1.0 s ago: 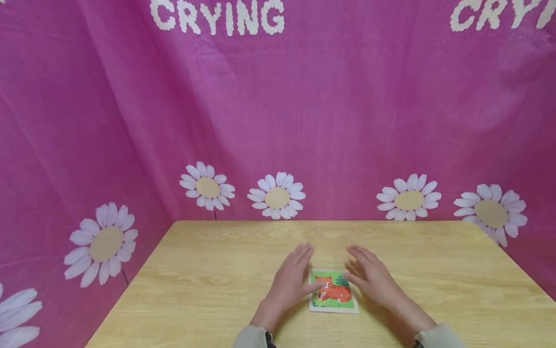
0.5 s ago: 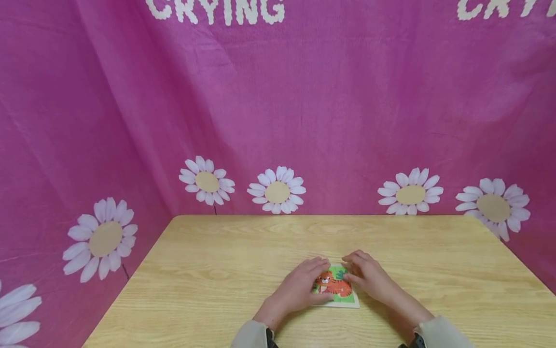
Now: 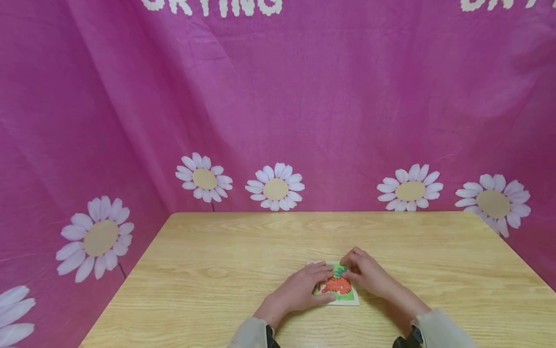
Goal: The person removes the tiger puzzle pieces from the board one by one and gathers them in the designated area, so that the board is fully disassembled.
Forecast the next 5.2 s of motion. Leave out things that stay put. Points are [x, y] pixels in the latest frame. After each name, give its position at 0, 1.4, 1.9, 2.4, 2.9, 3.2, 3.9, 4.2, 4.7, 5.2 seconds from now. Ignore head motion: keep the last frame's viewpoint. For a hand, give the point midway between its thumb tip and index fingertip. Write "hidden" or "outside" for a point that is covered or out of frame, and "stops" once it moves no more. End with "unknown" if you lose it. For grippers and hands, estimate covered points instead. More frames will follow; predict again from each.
green puzzle piece with teal foliage: [341, 270] [340, 269] [340, 268] [341, 268] [342, 269] [341, 269] [341, 268] [345, 268] [352, 267] [359, 268]
right hand: [342, 265] [341, 263] [341, 264] [342, 263] [342, 263] [342, 262] [344, 260] [347, 260] [355, 260] [361, 260]

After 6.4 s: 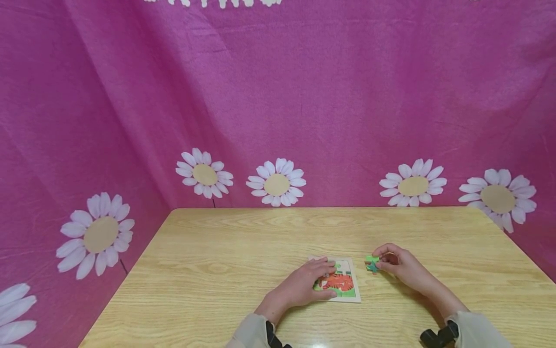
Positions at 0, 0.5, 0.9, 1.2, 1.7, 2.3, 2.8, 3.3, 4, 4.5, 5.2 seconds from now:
right hand: [373, 255] [372, 256] [372, 257] [372, 257] [371, 256] [356, 260] [345, 267] stops

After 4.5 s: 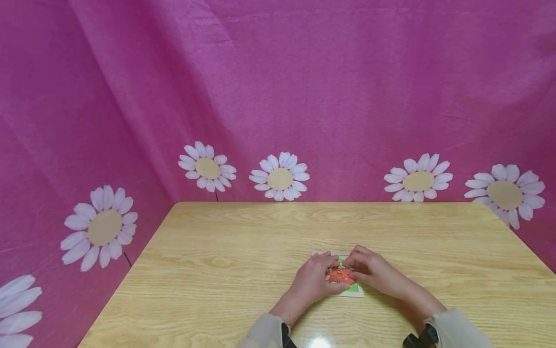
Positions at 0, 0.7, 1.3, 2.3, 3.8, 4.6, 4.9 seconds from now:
orange tiger-back puzzle piece: [347, 274] [347, 274] [347, 273] [358, 268] [384, 262] [394, 261] [394, 262]
right hand: [347, 266] [347, 265] [345, 265] [357, 258] [383, 253] [394, 252] [394, 252]

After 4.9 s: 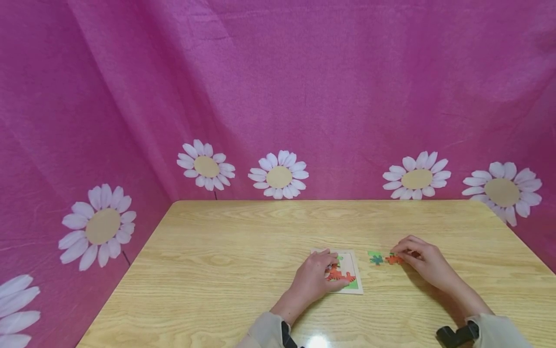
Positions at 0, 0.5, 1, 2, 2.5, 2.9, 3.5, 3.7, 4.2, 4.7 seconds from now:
right hand: [393, 250] [393, 248] [391, 247] [384, 247] [365, 259] [351, 269] stops

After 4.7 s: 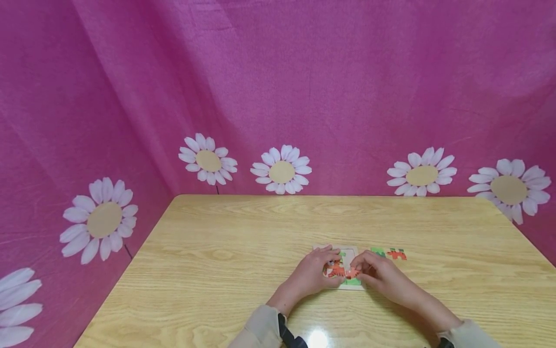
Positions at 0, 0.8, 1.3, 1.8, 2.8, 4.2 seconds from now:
orange and green corner puzzle piece: [353, 277] [356, 276] [365, 272] [375, 268] [397, 261] [418, 256]
right hand: [353, 267] [357, 264] [365, 261] [375, 257] [397, 251] [417, 246]

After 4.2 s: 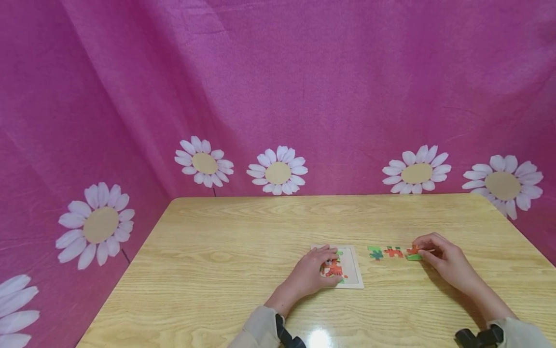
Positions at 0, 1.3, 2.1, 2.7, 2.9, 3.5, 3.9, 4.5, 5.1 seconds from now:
right hand: [413, 243] [409, 242] [387, 240] [358, 246] [349, 247] [337, 247] stops

